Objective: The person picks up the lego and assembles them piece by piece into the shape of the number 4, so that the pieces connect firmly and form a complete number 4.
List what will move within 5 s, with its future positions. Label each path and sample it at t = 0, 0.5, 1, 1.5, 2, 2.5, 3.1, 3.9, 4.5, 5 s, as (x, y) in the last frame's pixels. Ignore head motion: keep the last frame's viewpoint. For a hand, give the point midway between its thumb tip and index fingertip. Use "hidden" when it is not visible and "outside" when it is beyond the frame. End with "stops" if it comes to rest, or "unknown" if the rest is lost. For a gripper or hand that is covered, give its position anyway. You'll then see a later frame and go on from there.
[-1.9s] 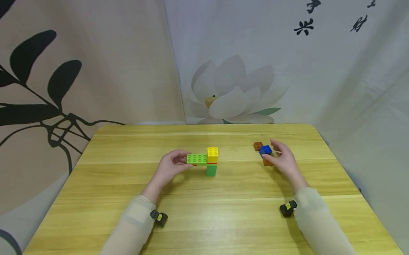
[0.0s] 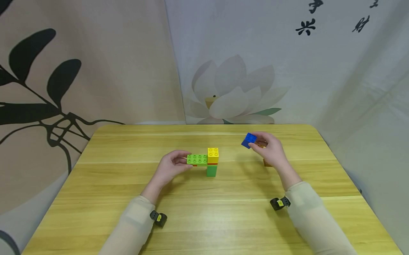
blue lego brick: (249, 140) (231, 140) (212, 142) (196, 148) (192, 153) (192, 154) (193, 155) (195, 156) stops
right hand: (247, 139) (229, 139) (209, 141) (192, 148) (189, 152) (189, 153) (189, 154) (191, 156) stops

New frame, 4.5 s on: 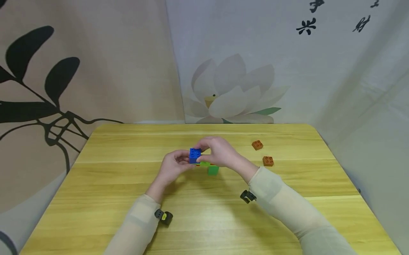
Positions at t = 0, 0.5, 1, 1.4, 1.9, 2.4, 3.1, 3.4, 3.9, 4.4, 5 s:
right hand: (192, 155) (193, 156) (193, 155) (194, 155) (195, 151) (212, 148) (253, 157) (261, 157) (266, 157) stops

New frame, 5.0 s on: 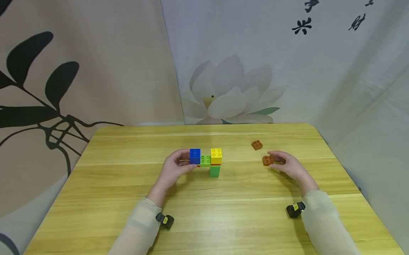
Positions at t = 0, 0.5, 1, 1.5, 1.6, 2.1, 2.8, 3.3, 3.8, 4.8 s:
brown lego brick: (268, 161) (267, 161) (256, 158) (241, 151) (238, 150) (226, 149) (216, 150) stops
right hand: (265, 158) (264, 160) (253, 157) (239, 150) (236, 149) (224, 148) (213, 149) stops

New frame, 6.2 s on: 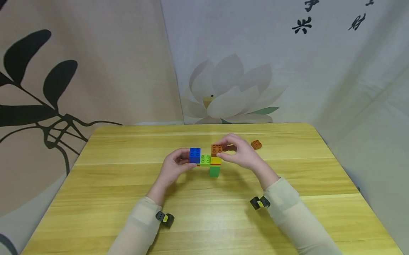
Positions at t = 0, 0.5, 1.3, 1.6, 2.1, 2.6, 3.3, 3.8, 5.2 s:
brown lego brick: (256, 145) (256, 145) (256, 145) (256, 145) (256, 145) (256, 145) (256, 146) (254, 149) (242, 140)
right hand: (213, 150) (213, 150) (234, 149) (247, 145) (254, 142) (253, 144) (251, 145) (248, 148) (237, 138)

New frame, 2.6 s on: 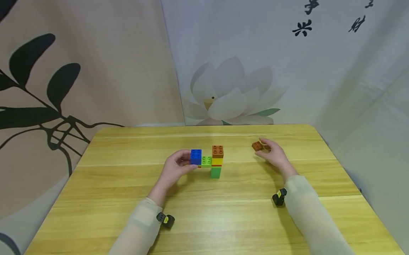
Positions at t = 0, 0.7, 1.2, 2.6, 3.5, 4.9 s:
brown lego brick: (258, 146) (256, 147) (255, 150) (243, 141) (206, 143) (195, 150)
right hand: (254, 145) (252, 146) (249, 149) (238, 140) (203, 142) (190, 151)

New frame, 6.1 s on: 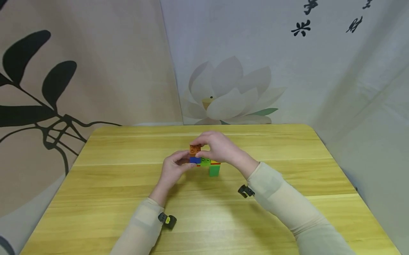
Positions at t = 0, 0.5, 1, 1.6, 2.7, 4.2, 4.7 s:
right hand: (189, 151) (190, 151) (190, 151) (190, 152) (215, 146) (217, 150) (216, 152)

